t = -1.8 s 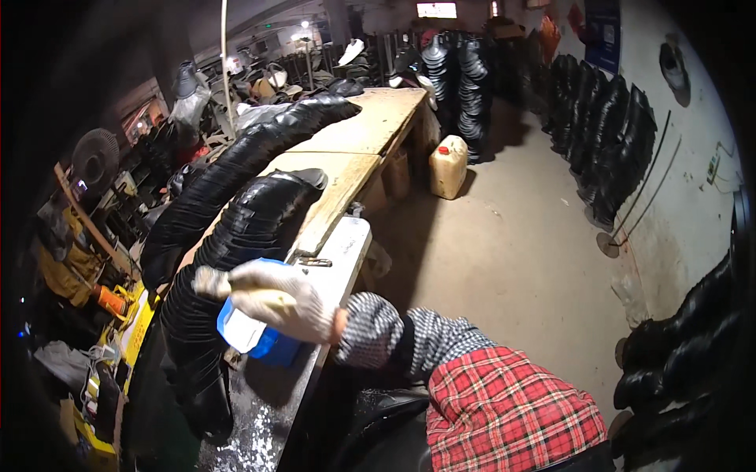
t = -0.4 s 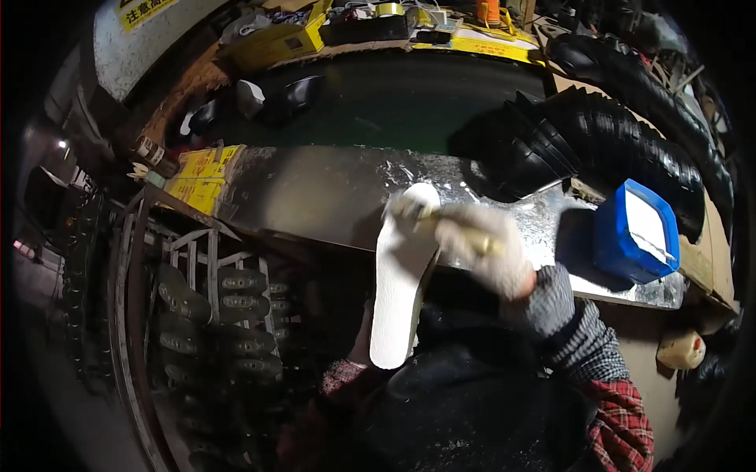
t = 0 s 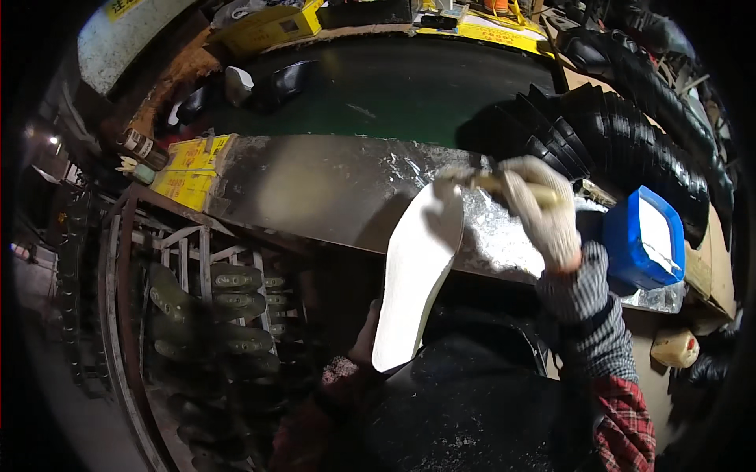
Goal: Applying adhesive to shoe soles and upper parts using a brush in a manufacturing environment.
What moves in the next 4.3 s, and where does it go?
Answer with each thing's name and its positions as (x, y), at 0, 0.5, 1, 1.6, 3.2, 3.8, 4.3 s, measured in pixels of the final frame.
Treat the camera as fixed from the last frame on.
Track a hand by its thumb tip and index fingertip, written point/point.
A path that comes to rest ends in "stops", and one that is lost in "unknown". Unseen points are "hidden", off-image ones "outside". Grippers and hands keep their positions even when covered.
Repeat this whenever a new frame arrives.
wooden-handled glue brush: (494, 184) (472, 354) (506, 234) (471, 207) (669, 287) (665, 208) (629, 187)
green shoe with white sole: (415, 275) (418, 265) (411, 271) (406, 262) (230, 95) stops
black shoe upper: hidden hidden hidden hidden (368, 238) (327, 70) (289, 81)
left hand: (381, 302)/(414, 302) (371, 293)/(412, 292) (363, 291)/(417, 302) (355, 288)/(394, 281) (357, 254)/(360, 233) (327, 72)/(312, 70) (301, 85)/(287, 67)
right hand: (497, 188)/(493, 186) (473, 351)/(460, 340) (523, 240)/(511, 227) (468, 227)/(451, 211) (678, 290)/(676, 286) (677, 220)/(677, 213) (653, 211)/(652, 192)

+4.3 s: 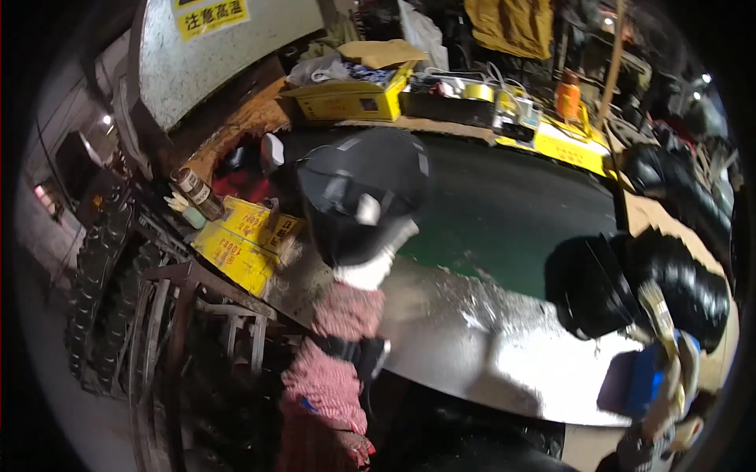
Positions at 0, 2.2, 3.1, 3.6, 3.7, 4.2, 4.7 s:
wooden-handled glue brush: (664, 336) (563, 384) (683, 360) (693, 384) (687, 395) (543, 383) (521, 470)
black shoe upper: (360, 195) (379, 198) stops
green shoe with white sole: hidden hidden (247, 340) (407, 334) (402, 351) (424, 374) (448, 358)
left hand: (378, 211)/(360, 178) (388, 254)/(406, 245) (236, 451)/(262, 420) (405, 426)/(450, 418) (408, 422)/(460, 435) (394, 420)/(447, 423) (426, 415)/(466, 406)
right hand: (677, 360)/(681, 340) (577, 398)/(577, 377) (684, 382)/(693, 366) (700, 381)/(696, 380) (698, 392)/(693, 393) (555, 376)/(545, 380) outside/(514, 459)

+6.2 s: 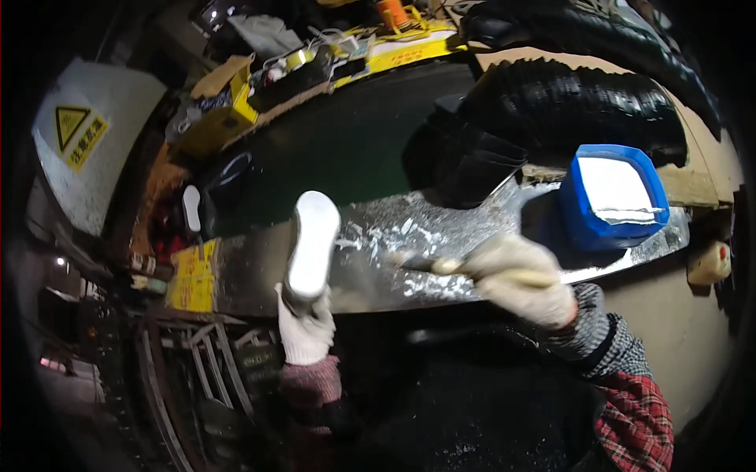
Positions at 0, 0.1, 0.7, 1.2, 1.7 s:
wooden-handled glue brush: (463, 268) (513, 236) (650, 208) (660, 203) (345, 289)
green shoe with white sole: (311, 248) (299, 227) (271, 155) stops
black shoe upper: hidden hidden (397, 208) (311, 331) (332, 328)
black shoe upper: hidden hidden (427, 196) (406, 207) (406, 207)
left hand: (282, 287)/(313, 280) (278, 267)/(301, 261) (365, 195)/(357, 187) (309, 359)/(296, 341) (342, 340)/(326, 313)
right hand: (489, 291)/(476, 271) (541, 247)/(531, 231) (675, 230)/(660, 220) (659, 200)/(659, 195) (368, 306)/(359, 278)

